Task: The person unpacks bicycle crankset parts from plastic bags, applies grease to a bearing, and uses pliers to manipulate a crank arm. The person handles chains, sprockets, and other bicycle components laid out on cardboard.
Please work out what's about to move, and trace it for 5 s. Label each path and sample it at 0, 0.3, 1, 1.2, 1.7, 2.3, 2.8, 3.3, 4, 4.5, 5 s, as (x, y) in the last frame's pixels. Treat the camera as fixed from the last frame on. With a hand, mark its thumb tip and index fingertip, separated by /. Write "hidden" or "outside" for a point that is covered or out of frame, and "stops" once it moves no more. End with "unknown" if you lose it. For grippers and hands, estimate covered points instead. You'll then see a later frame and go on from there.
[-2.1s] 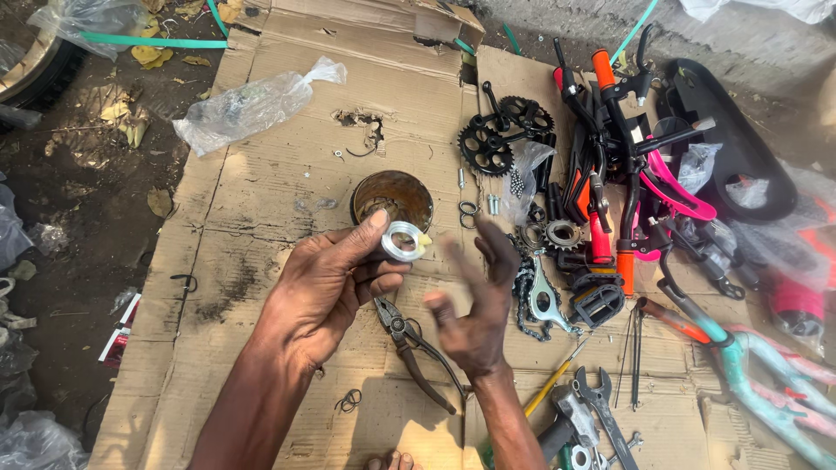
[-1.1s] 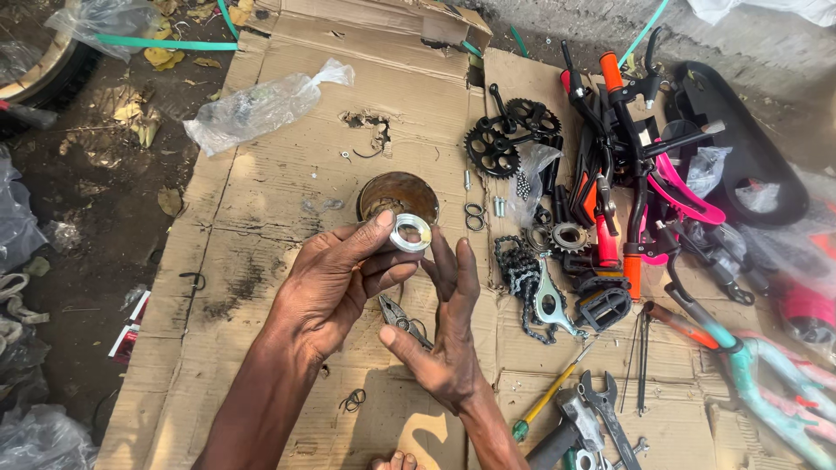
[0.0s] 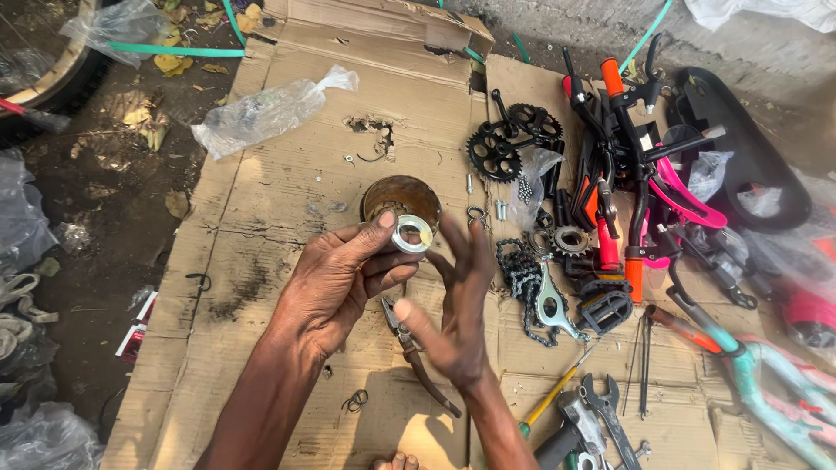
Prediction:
silver bearing cup: (413, 234) (405, 222) (410, 234) (417, 236) (405, 219) (391, 222) (358, 219) (353, 219) (398, 293) (396, 289) (405, 265)
dark ball bearing ring: (475, 213) (475, 213) (475, 213) (475, 213) (475, 213) (475, 213) (475, 213) (475, 213) hidden hidden (452, 252)
left hand: (385, 218)/(404, 232) (380, 216)/(395, 221) (385, 217)/(402, 230) (389, 223)/(404, 233) (385, 223)/(394, 221) (372, 221)/(378, 224) (339, 217)/(351, 217) (333, 218)/(346, 217) (383, 284)/(391, 293) (381, 279)/(392, 287) (384, 260)/(400, 261)
right hand: (398, 305)/(480, 219) (376, 318)/(448, 217) (395, 316)/(467, 227) (405, 289)/(466, 196) (374, 322)/(453, 221) (407, 325)/(456, 241) (436, 258)/(419, 216) (434, 247)/(478, 211) (463, 218)/(480, 181) (476, 212)/(477, 183) (452, 265)/(465, 254)

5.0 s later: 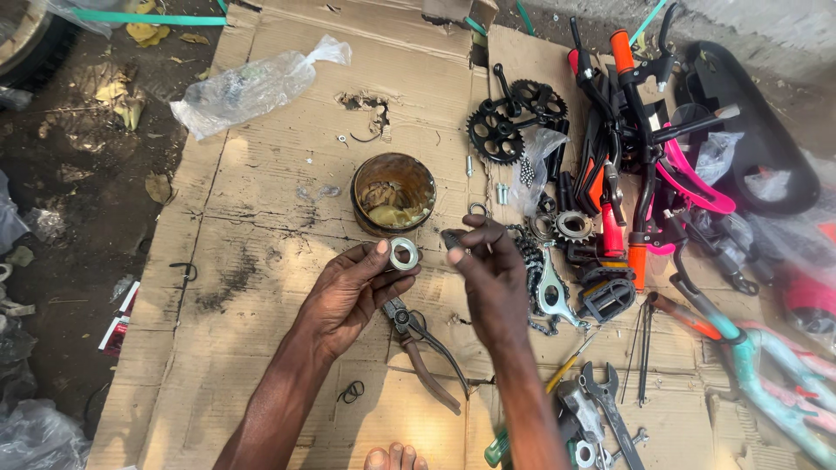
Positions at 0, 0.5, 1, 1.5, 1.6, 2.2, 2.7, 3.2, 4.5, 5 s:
silver bearing cup: (402, 253) (407, 253) (408, 257) (403, 263) (406, 260) (477, 214) (478, 186) stops
dark ball bearing ring: (452, 240) (411, 253) (409, 256) (404, 263) (406, 260) (477, 213) (480, 180) hidden hidden hidden
brown grease tub: (393, 193) (393, 193) (393, 193) (393, 193) (393, 193) (393, 193) (394, 194) (394, 192) (445, 200) (445, 200)
left hand: (380, 247)/(397, 248) (385, 247)/(396, 251) (388, 250)/(398, 252) (386, 259)/(391, 264) (387, 252)/(390, 257) (380, 254)/(374, 251) (416, 243)/(334, 182) (408, 237)/(353, 183) (378, 342)/(386, 340) (382, 448)/(395, 443)
right hand: (451, 253)/(465, 241) (407, 277)/(420, 259) (415, 270)/(424, 237) (408, 277)/(411, 251) (402, 277)/(414, 242) (453, 217)/(464, 195) (499, 177)/(506, 158) (510, 173)/(472, 161) (628, 455)/(671, 448) outside

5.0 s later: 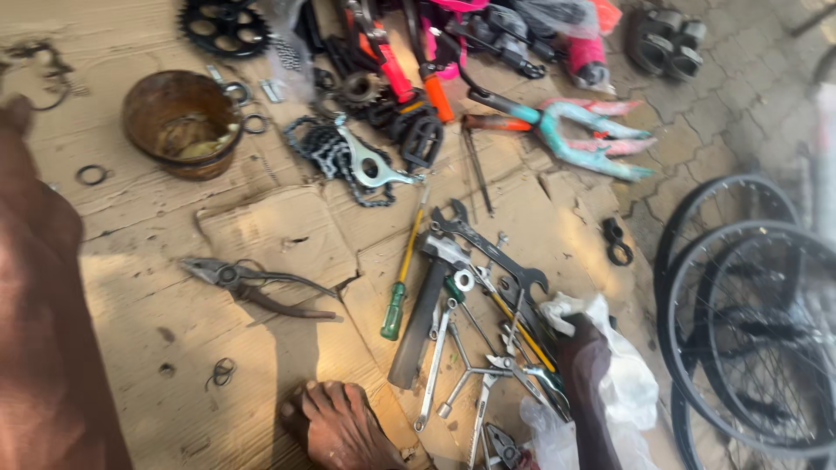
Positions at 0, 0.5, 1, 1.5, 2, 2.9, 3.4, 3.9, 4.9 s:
white rag: (611, 366) (600, 350) (602, 343) (602, 343) (633, 354) (617, 316) stops
green-handled yellow screwdriver: (405, 264) (405, 264) (423, 269) (442, 274) (496, 313) (494, 272) hidden hidden hidden
black-handled hammer: (425, 311) (425, 311) (439, 336) (455, 363) (512, 368) hidden hidden hidden hidden
left hand: (306, 386)/(316, 374) (259, 102)/(239, 82) (126, 64)/(107, 51) (89, 61)/(81, 61) (142, 123)/(158, 122) (37, 68)/(40, 61) outside unknown
right hand: (568, 336)/(568, 318) (560, 322)/(565, 307) (387, 280)/(401, 252) (437, 301)/(436, 283) (558, 311)/(557, 295) (524, 297)/(490, 298) unknown

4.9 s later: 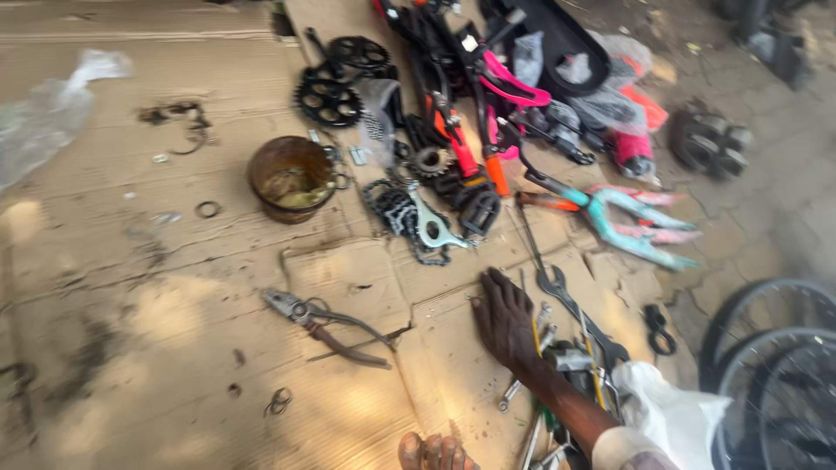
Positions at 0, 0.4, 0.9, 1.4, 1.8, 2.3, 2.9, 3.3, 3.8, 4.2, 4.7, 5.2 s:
silver bearing cup: hidden hidden (27, 96) (107, 183) (191, 211) (248, 224) (320, 219) (333, 217) (332, 196) (341, 199) (329, 199) (335, 209)
left hand: (347, 369)/(351, 358) (340, 349)/(344, 338) (30, 97)/(40, 97) (101, 189)/(111, 189) (174, 216)/(184, 215) (227, 224)/(241, 224) (285, 201)/(311, 218) (299, 196)/(325, 216) (303, 191)/(321, 202) (310, 195)/(332, 206) (304, 202)/(318, 204) (301, 200)/(325, 209)
right hand: (477, 302)/(486, 273) (483, 308)/(492, 277) (450, 256)/(451, 226) (328, 223)/(308, 193) (324, 214)/(311, 187) (385, 193)/(344, 161) (419, 224)/(353, 176) (370, 272)/(357, 188) (389, 264)/(397, 163) (355, 272)/(392, 160) (349, 289)/(377, 164) (343, 287)/(378, 174)

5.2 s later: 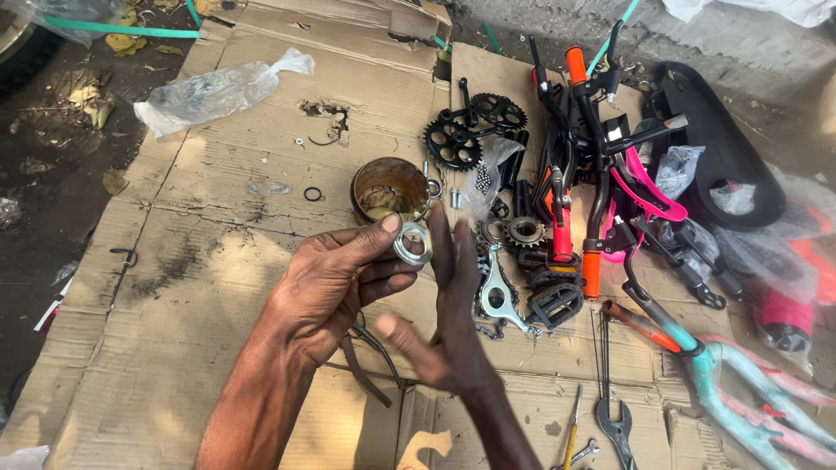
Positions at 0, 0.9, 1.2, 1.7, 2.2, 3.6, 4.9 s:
silver bearing cup: (413, 243) (418, 249) (405, 235) (412, 236) (408, 246) (367, 239) (398, 244)
dark ball bearing ring: (431, 214) (431, 214) (431, 214) (431, 214) (431, 214) hidden (400, 245)
left hand: (386, 222)/(405, 239) (393, 233)/(408, 246) (377, 222)/(395, 231) (388, 230)/(401, 231) (385, 228)/(400, 243) (343, 231)/(361, 240) (376, 235)/(389, 246)
right hand: (388, 317)/(465, 227) (403, 291)/(472, 199) (379, 328)/(465, 244) (394, 289)/(468, 216) (375, 330)/(462, 248) (429, 218)/(434, 192) (400, 269)/(412, 246)

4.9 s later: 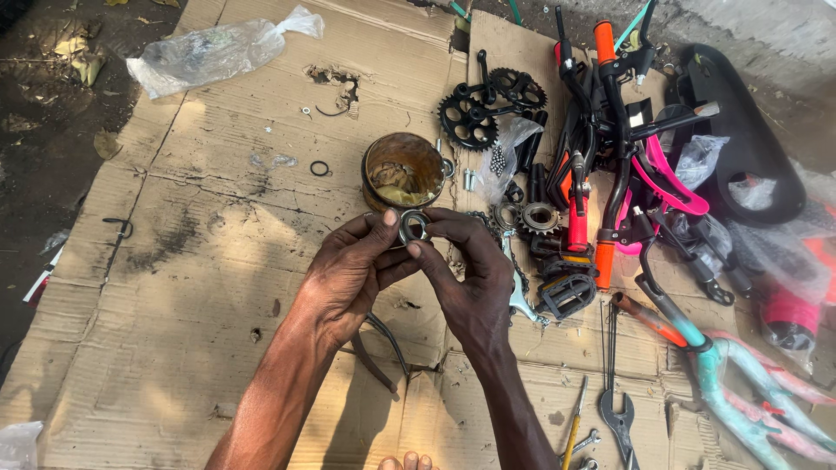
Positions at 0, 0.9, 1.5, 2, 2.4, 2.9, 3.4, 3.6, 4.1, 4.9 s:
silver bearing cup: (414, 227) (422, 258) (438, 192) stops
dark ball bearing ring: (415, 227) (422, 258) (438, 192) stops
brown grease tub: (402, 172) (402, 172) (402, 172) (386, 148) (486, 243) (624, 332) stops
left hand: (389, 215)/(401, 227) (404, 240)/(409, 252) (410, 236)/(336, 182) (406, 200)/(310, 137) (429, 261)/(412, 188) (386, 234)/(384, 220) (404, 228)/(406, 219) (419, 235)/(422, 227) (450, 254)/(453, 249) (450, 248)/(454, 245)
right hand: (413, 253)/(427, 229) (406, 281)/(429, 239) (450, 203)/(473, 162) (447, 244)/(479, 199) (462, 286)/(531, 219) (573, 340)/(654, 363) outside outside outside outside

